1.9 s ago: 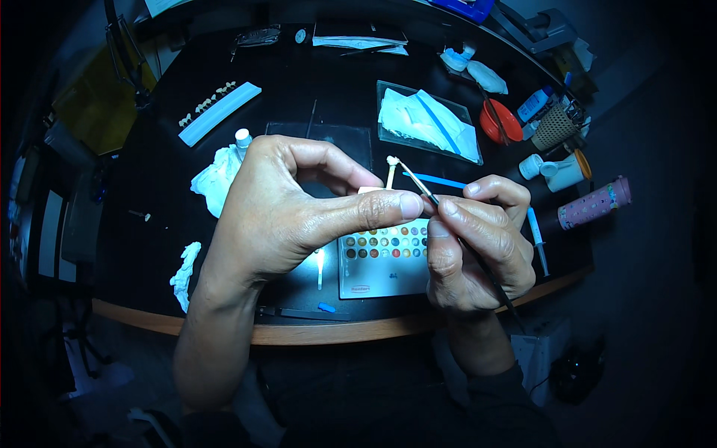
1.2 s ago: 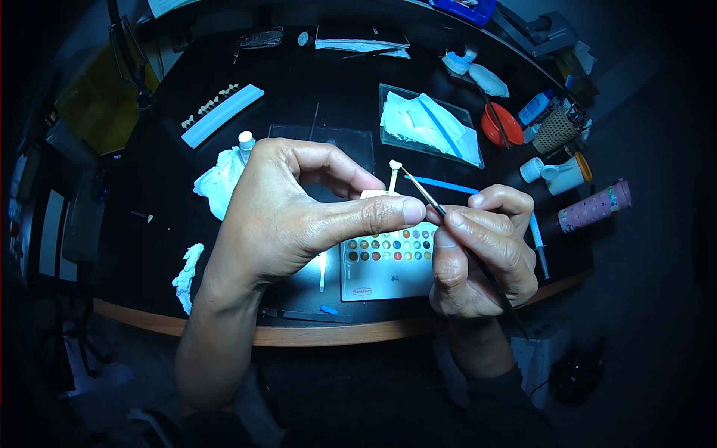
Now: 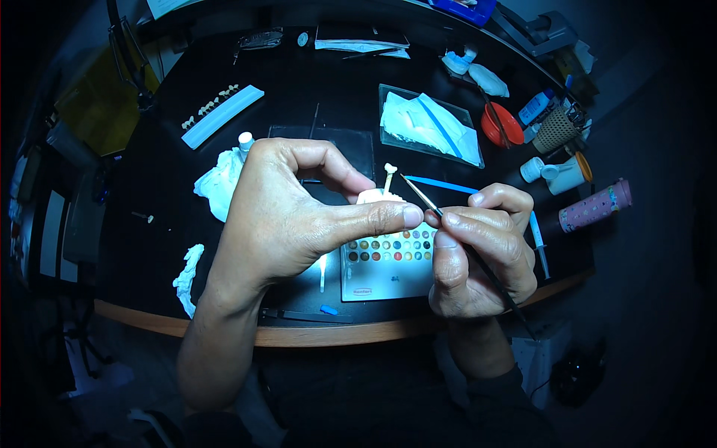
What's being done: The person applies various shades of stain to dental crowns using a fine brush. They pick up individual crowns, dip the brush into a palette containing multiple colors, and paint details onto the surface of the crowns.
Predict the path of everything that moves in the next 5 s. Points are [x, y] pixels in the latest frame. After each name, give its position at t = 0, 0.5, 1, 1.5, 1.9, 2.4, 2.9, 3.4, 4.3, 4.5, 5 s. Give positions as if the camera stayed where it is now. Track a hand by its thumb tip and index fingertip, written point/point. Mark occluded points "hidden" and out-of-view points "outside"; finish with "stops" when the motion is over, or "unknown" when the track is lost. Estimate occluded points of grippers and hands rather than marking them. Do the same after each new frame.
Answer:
white plaster base with a dental crown on a peg: [379, 196] [379, 198] [379, 199] [379, 197] [394, 190] [392, 191] [398, 198] [398, 191] [396, 182] stops
fine brush with black handle: [466, 248] [461, 246] [461, 247] [470, 251] [471, 254] [466, 251] [492, 250] [458, 270] [451, 255] stops
left hand: [405, 217]/[372, 198] [408, 217]/[371, 205] [404, 218]/[371, 201] [404, 219]/[374, 201] [405, 207]/[387, 194] [399, 204]/[386, 193] [406, 229]/[394, 183] [386, 207]/[396, 164] [382, 180]/[406, 163] [381, 179]/[405, 162] unknown
right hand: [425, 240]/[443, 218] [424, 236]/[436, 216] [421, 238]/[433, 217] [434, 239]/[445, 218] [437, 242]/[447, 219] [439, 239]/[445, 216] [463, 236]/[477, 216] [423, 246]/[463, 252] [421, 214]/[457, 227] [418, 216]/[450, 225] [413, 218]/[446, 227]

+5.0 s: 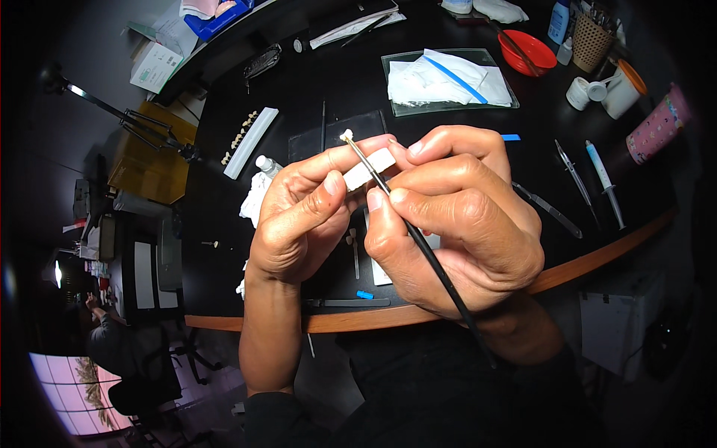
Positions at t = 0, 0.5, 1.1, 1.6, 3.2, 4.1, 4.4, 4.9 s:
white plaster base with a dental crown on a peg: [366, 168] [368, 169] [354, 165] [349, 170] [390, 185] stops
fine brush with black handle: [419, 237] [420, 238] [562, 255] [547, 268] [471, 241] [468, 244] [471, 241] [467, 246]
right hand: [378, 202]/[396, 208] [381, 204]/[396, 210] [527, 227]/[525, 214] [504, 253]/[505, 256] [411, 201]/[437, 207] [408, 206]/[432, 213] [409, 204]/[434, 210] [414, 206]/[427, 207]

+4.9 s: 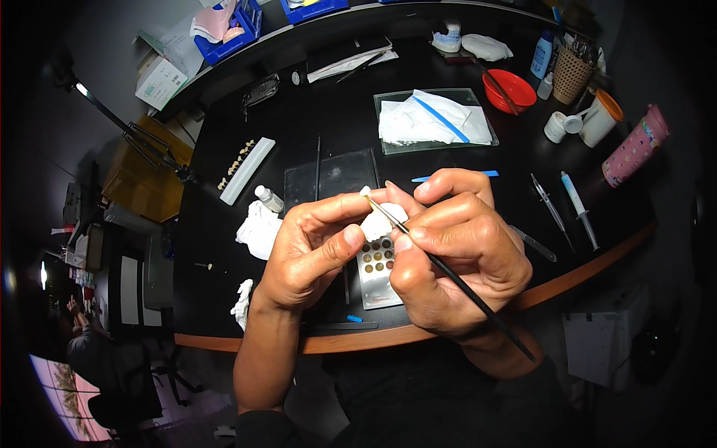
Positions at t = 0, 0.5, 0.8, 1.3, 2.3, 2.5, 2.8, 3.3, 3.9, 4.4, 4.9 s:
white plaster base with a dental crown on a peg: [382, 221] [383, 216] [383, 216] [381, 217] [378, 217] [372, 219] [353, 208] [305, 177] [266, 160] [264, 160] [273, 163]
fine brush with black handle: [447, 271] [440, 277] [438, 274] [436, 275] [436, 279] [444, 281] [505, 257] [538, 293] [359, 181] [359, 176] [440, 226]
black rectangular palette lid: [332, 180] [332, 180] [332, 180] [332, 180] [332, 180] [332, 180] [332, 180] [332, 180] [332, 180] [331, 189] [393, 241]
thin brush with grey-blue handle: [317, 181] [317, 181] [317, 181] [317, 181] [317, 181] [317, 181] [317, 181] [317, 181] [317, 181] [317, 181] [383, 250]
left hand: [352, 234]/[386, 197] [355, 230]/[382, 192] [356, 227]/[382, 194] [357, 229]/[380, 199] [358, 231]/[376, 202] [361, 232]/[373, 205] [356, 222]/[352, 197] [307, 187]/[305, 167] [274, 158]/[265, 153] [276, 163]/[265, 155] [287, 165]/[277, 157]
right hand: [402, 238]/[414, 239] [399, 237]/[417, 237] [394, 233]/[411, 237] [397, 237]/[411, 239] [397, 241]/[408, 242] [411, 246]/[428, 246] [484, 232]/[491, 228] [520, 269]/[521, 267] [363, 215]/[358, 167] [372, 206]/[366, 162] [448, 261]/[453, 210]

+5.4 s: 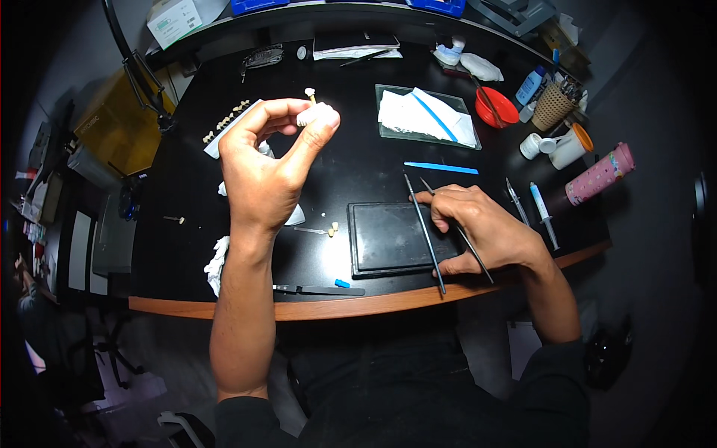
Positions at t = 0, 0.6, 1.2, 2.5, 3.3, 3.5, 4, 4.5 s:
white plaster base with a dental crown on a peg: [317, 115] [334, 128] [343, 128] [246, 247] [248, 278] [258, 278] [236, 299] [212, 319]
fine brush with black handle: [458, 230] [447, 239] [443, 252] [428, 262] [428, 262] [428, 262] hidden hidden
thin brush with grey-blue handle: [425, 232] [423, 225] [423, 225] [353, 196] [375, 249] [385, 238] [385, 238] hidden
left hand: [332, 119]/[316, 111] [354, 136]/[332, 123] [363, 142]/[340, 121] [265, 255]/[242, 242] [260, 287]/[235, 267] [275, 286]/[249, 267] [257, 307]/[227, 293] [227, 322]/[200, 318]
right hand: [444, 264]/[445, 224] [453, 235]/[439, 219] [452, 248]/[440, 219] [382, 178]/[368, 182] [419, 237]/[399, 230] [493, 219]/[483, 202] [272, 217]/[263, 211] [183, 202]/[180, 199]

